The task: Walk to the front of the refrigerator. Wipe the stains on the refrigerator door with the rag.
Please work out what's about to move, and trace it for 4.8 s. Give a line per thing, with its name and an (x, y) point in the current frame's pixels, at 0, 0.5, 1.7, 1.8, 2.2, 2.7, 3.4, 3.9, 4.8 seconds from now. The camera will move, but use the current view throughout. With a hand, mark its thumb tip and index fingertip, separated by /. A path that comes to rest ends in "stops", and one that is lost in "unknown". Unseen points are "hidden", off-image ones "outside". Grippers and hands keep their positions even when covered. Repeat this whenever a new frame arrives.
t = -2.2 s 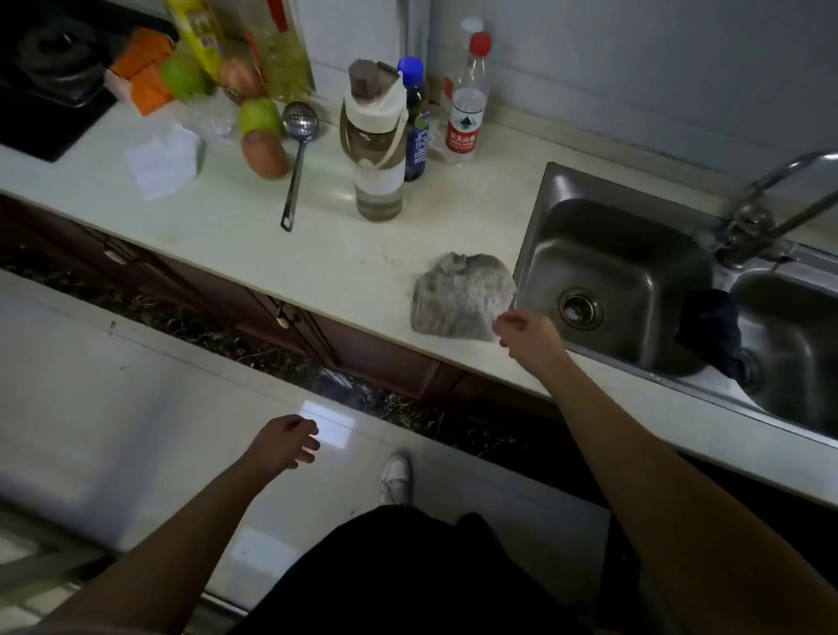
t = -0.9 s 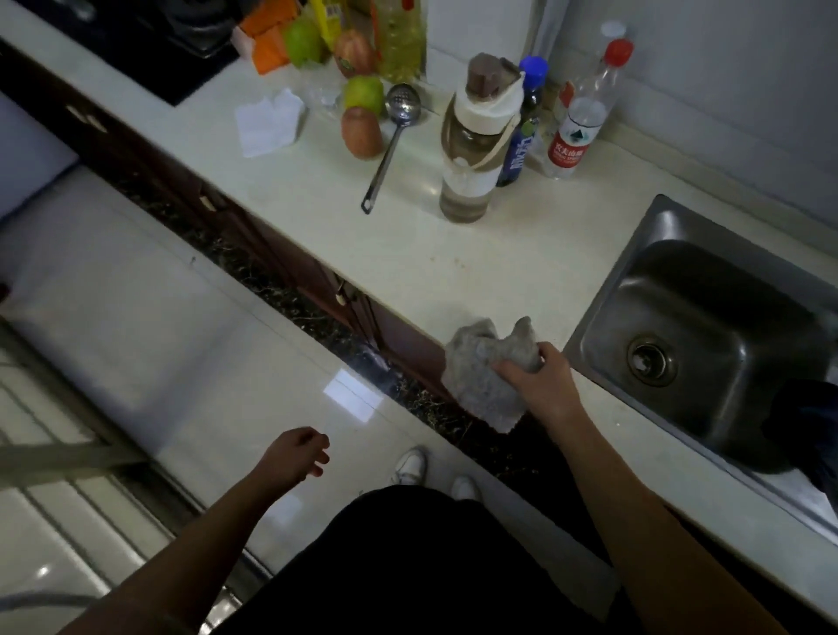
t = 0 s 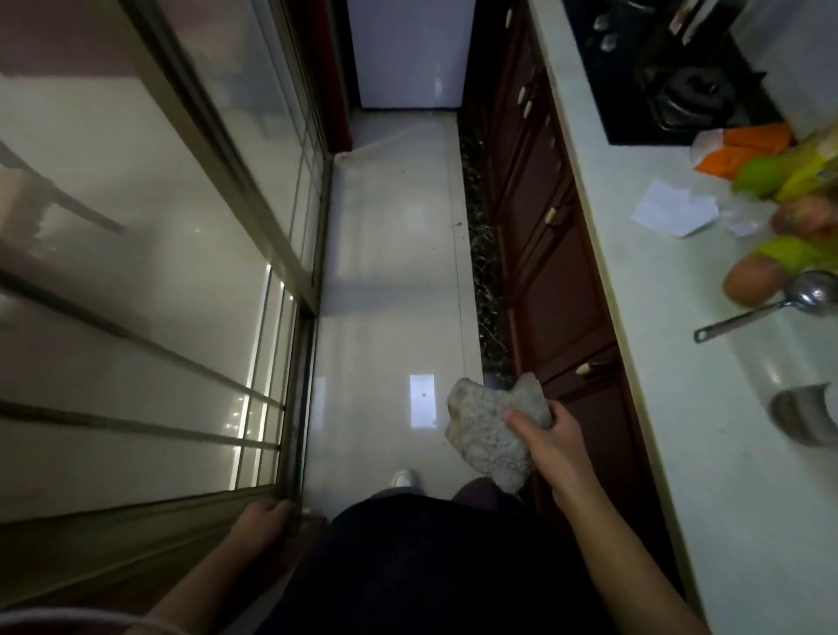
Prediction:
gray cleaning rag: (495, 427) (504, 285) (453, 43) (449, 23) outside outside outside outside outside
left hand: (288, 508)/(293, 530) (336, 334)/(341, 342) (341, 71)/(346, 77) (340, 67)/(345, 72) (334, 33)/(338, 35) outside outside outside outside
right hand: (504, 411)/(518, 402) (510, 266)/(521, 268) (457, 31)/(464, 35) (452, 9)/(459, 13) outside outside outside outside outside

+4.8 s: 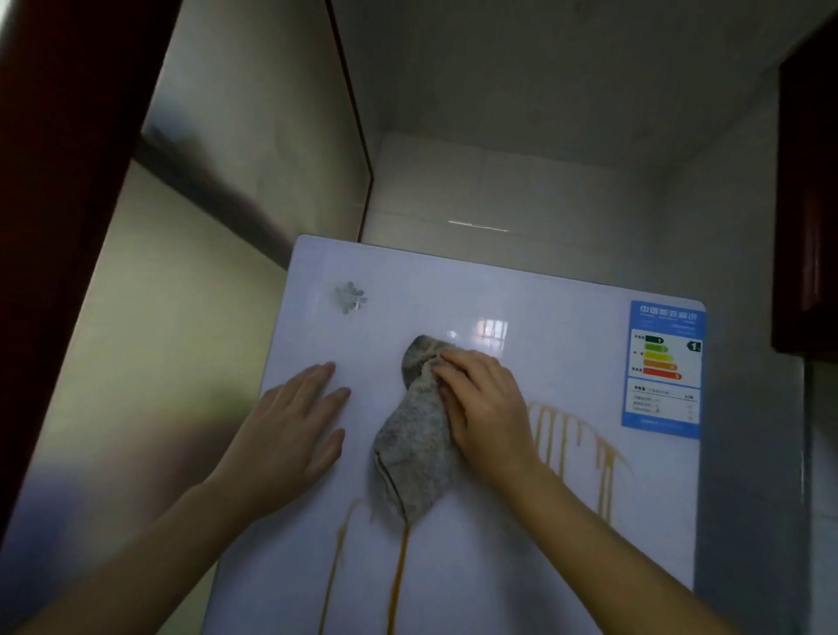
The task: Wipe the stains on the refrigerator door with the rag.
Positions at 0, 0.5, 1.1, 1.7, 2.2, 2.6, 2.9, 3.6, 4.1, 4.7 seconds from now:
gray cleaning rag: (422, 429) (397, 434) (399, 354) (397, 356) (420, 378) (438, 410) (415, 411) (378, 365) (353, 299) (490, 348)
left hand: (336, 434)/(333, 399) (344, 444)/(341, 401) (316, 422)/(315, 381) (318, 425)/(319, 387) stops
right hand: (445, 382)/(442, 364) (408, 420)/(429, 378) (403, 347)/(437, 316) (408, 342)/(409, 323) (419, 379)/(435, 346) (438, 409)/(452, 373) (418, 410)/(430, 372) (382, 362)/(387, 325) (353, 297)/(368, 268) (494, 352)/(503, 313)

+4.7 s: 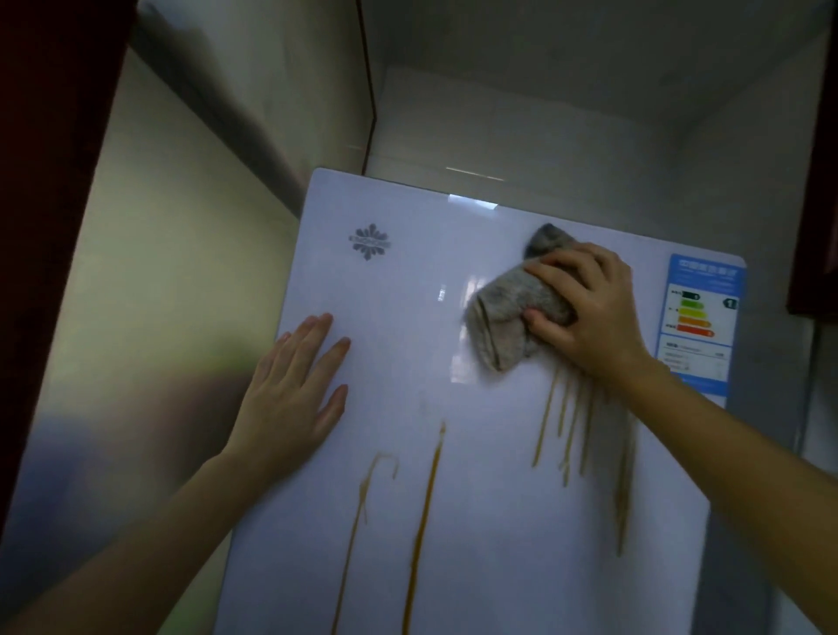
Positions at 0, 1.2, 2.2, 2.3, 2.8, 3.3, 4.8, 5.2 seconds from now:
gray cleaning rag: (521, 301) (513, 407) (570, 427) (562, 444) (601, 450) (599, 484) (604, 537) (626, 540)
left hand: (339, 382)/(337, 338) (341, 387)/(335, 337) (350, 390)/(336, 339) (353, 390)/(338, 339) (450, 401)/(439, 354) stops
right hand: (526, 305)/(537, 264) (515, 408)/(530, 370) (567, 427)/(586, 389) (561, 447)/(573, 405) (599, 448)/(617, 409) (597, 488)/(612, 447) (603, 520)/(622, 504) (620, 524)/(644, 508)

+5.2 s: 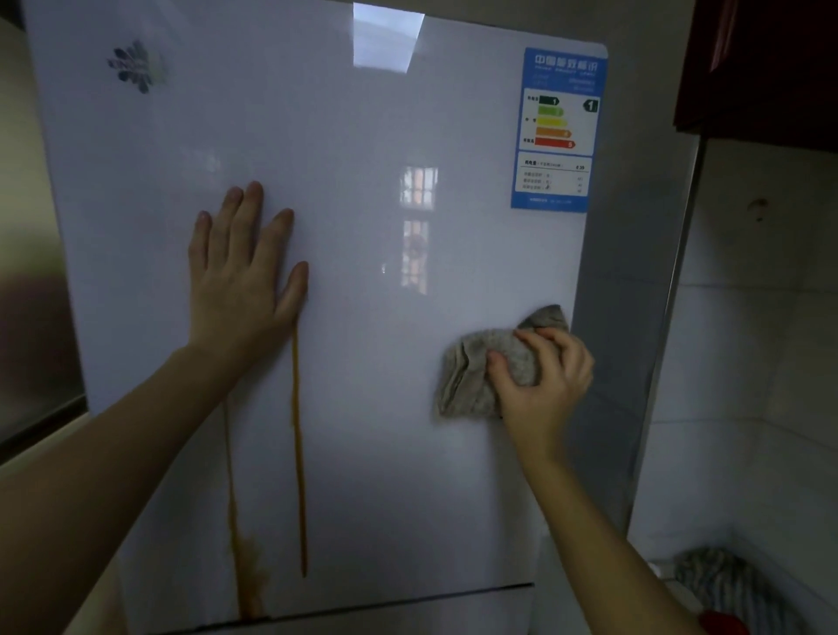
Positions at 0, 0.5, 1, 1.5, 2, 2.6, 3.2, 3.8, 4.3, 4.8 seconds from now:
gray cleaning rag: (498, 365) (512, 300) (469, 344) (429, 135) (345, 303) (303, 253) (284, 200) (278, 279) (270, 346) (242, 386)
left hand: (297, 259)/(274, 209) (298, 260)/(275, 207) (298, 259)/(276, 208) (294, 256)/(273, 208) (221, 282)/(195, 235) (182, 327)/(158, 276) (186, 331)/(164, 278) (184, 333)/(162, 278) (164, 389)/(142, 346) (166, 411)/(141, 364)
right hand: (491, 352)/(515, 335) (509, 281)/(531, 267) (462, 329)/(482, 308) (419, 109)/(438, 88) (334, 301)/(344, 262) (293, 245)/(305, 208) (269, 184)/(279, 145) (266, 263)/(276, 226) (258, 327)/(271, 294) (247, 370)/(246, 344)

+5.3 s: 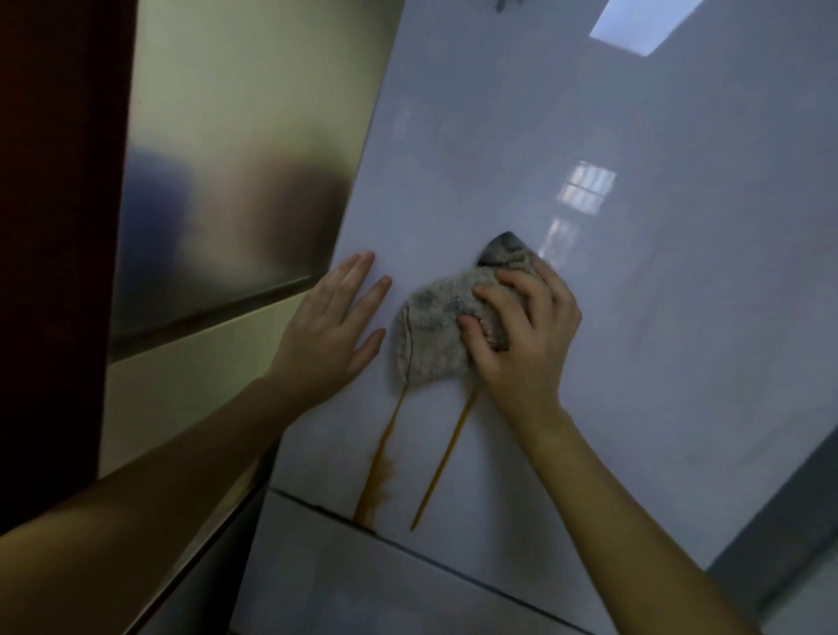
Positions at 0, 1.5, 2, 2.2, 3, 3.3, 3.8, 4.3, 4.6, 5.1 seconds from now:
gray cleaning rag: (461, 314) (463, 448) (408, 416) (422, 444) (442, 411) (434, 427) (457, 478) (405, 497) (382, 494) (369, 487)
left hand: (380, 322)/(377, 272) (380, 345)/(379, 303) (358, 390)/(360, 345) (360, 392)/(360, 346) (358, 397)/(359, 349) (356, 398)/(359, 350) (341, 459)/(338, 408) (325, 481)/(321, 436) (325, 483)/(320, 436) (318, 491)/(319, 440)
right hand: (470, 307)/(486, 290) (472, 440)/(486, 421) (415, 415)/(428, 400) (432, 438)/(447, 422) (456, 401)/(473, 388) (443, 420)/(461, 407) (468, 466)/(486, 455) (416, 484)/(432, 470) (389, 491)/(403, 472) (378, 483)/(390, 464)

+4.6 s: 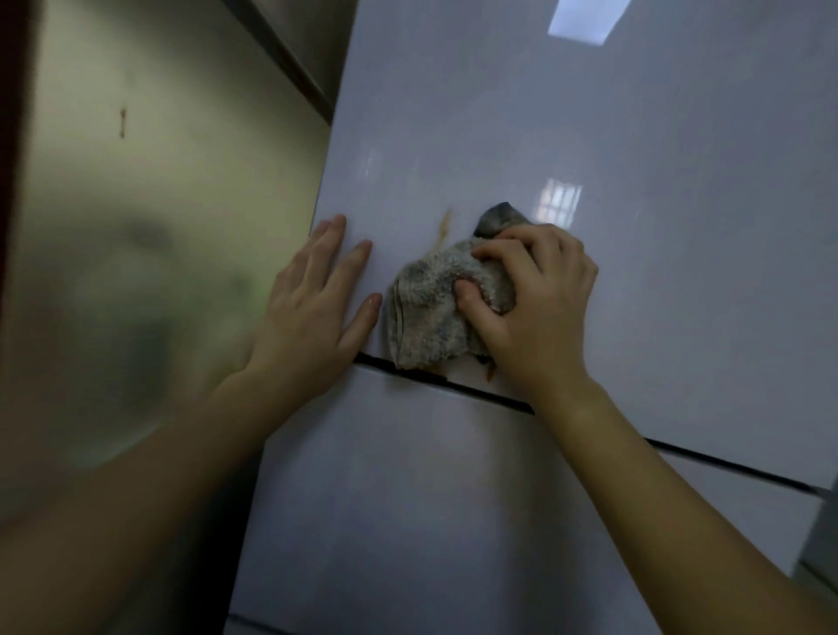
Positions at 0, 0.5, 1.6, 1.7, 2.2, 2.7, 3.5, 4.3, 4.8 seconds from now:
gray cleaning rag: (452, 293) (433, 290) (438, 370) (460, 369) (428, 397) (417, 397) (347, 382) (408, 407) (344, 368)
left hand: (371, 294)/(358, 242) (362, 302)/(358, 243) (344, 332)/(340, 281) (344, 333)/(341, 281) (343, 335)/(340, 283) (343, 332)/(339, 284) (333, 307)/(323, 262) (300, 412)/(290, 363) (299, 433)/(290, 380)
right hand: (462, 280)/(479, 254) (446, 272)/(460, 245) (448, 353)/(461, 320) (474, 351)/(489, 320) (438, 379)/(452, 348) (425, 379)/(440, 348) (355, 368)/(365, 332) (417, 391)/(431, 361) (345, 353)/(359, 321)

